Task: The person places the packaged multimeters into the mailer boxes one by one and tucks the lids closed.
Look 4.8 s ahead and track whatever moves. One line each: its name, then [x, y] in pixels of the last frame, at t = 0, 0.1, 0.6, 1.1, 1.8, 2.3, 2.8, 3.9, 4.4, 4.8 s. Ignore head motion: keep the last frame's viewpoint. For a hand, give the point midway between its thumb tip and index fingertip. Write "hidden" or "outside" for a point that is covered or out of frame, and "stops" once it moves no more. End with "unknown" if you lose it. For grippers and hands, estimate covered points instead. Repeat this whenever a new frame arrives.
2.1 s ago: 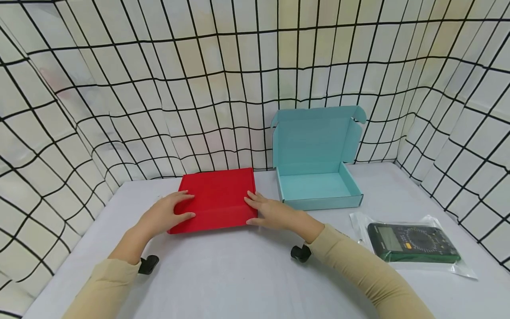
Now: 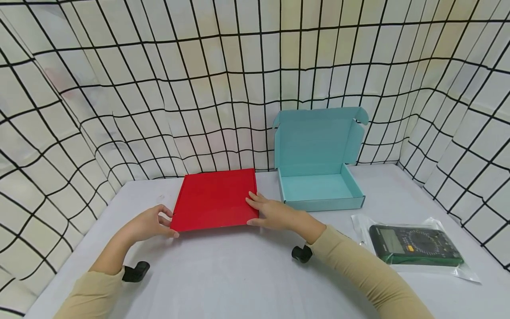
left hand: [166, 225] [166, 225] [167, 222] [178, 211] [187, 211] [188, 211] stops

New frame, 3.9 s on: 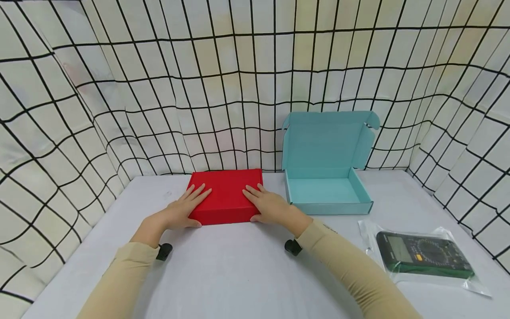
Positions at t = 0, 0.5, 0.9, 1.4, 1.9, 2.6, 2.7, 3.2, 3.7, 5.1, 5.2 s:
left hand: [198, 206] [198, 206] [197, 206] [196, 205] [195, 206] [196, 203] [196, 203] [197, 203] [201, 201] [251, 168] [257, 170]
right hand: [238, 205] [240, 206] [239, 206] [241, 206] [241, 206] [241, 205] [241, 205] [242, 205] [246, 208] [331, 203] [339, 203]

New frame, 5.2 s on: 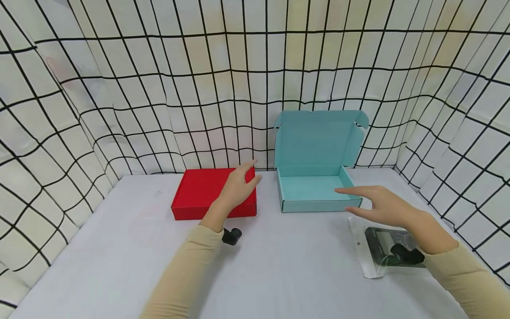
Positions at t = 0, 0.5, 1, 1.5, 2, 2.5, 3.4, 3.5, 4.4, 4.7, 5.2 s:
multimeter in plastic bag: [396, 246] [396, 246] [396, 246] [396, 246] [410, 249] [409, 248] [406, 248] [406, 247] [403, 227] [397, 218] [387, 201]
left hand: [249, 168] [269, 171] [273, 176] [276, 181] [277, 188] [276, 188] unknown
right hand: [330, 200] [359, 203] [370, 222] [380, 238] [381, 240] [380, 242] [378, 244] [378, 244] [378, 223] [372, 216] [361, 199]

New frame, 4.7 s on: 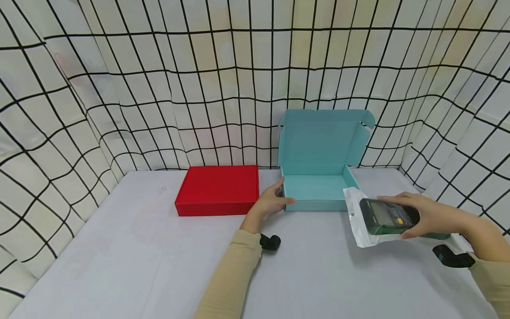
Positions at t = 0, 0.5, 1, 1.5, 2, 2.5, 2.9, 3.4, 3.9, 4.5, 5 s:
multimeter in plastic bag: [402, 219] [390, 201] [373, 190] [354, 184] [338, 179] [329, 175] [327, 175] [326, 177] [323, 179] [319, 182] [318, 185]
right hand: [376, 216] [365, 199] [351, 189] [333, 183] [317, 178] [309, 175] [308, 174] [309, 175] [305, 176] [302, 179] [301, 184]

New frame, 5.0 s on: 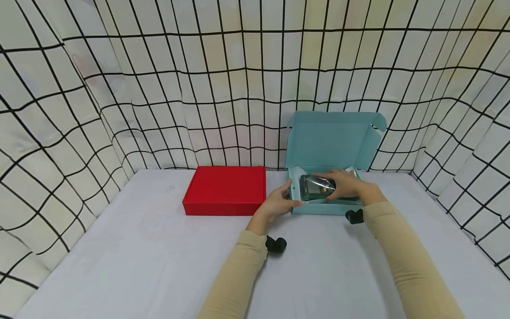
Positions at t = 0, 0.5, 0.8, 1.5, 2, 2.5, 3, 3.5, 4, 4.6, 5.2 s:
left hand: [287, 190] [287, 190] [287, 190] [287, 190] [287, 190] [287, 190] [286, 190] [278, 171] [273, 159] [275, 149] [278, 150]
right hand: [309, 186] [309, 189] [309, 189] [309, 190] [309, 190] [312, 191] [319, 186] [333, 176] [357, 162] [369, 150] [364, 148]

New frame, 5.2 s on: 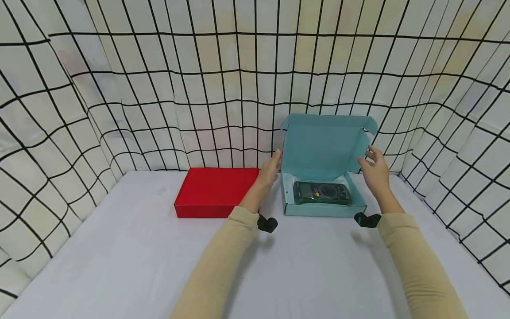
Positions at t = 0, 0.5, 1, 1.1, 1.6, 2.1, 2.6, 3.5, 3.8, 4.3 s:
light blue mailer box: [324, 167] [324, 169] [325, 171] [325, 172] [325, 174] [325, 175] [325, 174] [320, 175] [320, 177] [321, 179]
left hand: [271, 151] [273, 155] [272, 157] [272, 158] [273, 162] [275, 161] [273, 161] [270, 162] [270, 166] [271, 172]
right hand: [355, 150] [353, 153] [354, 157] [354, 158] [357, 159] [359, 159] [357, 165] [352, 168] [351, 171] [349, 176]

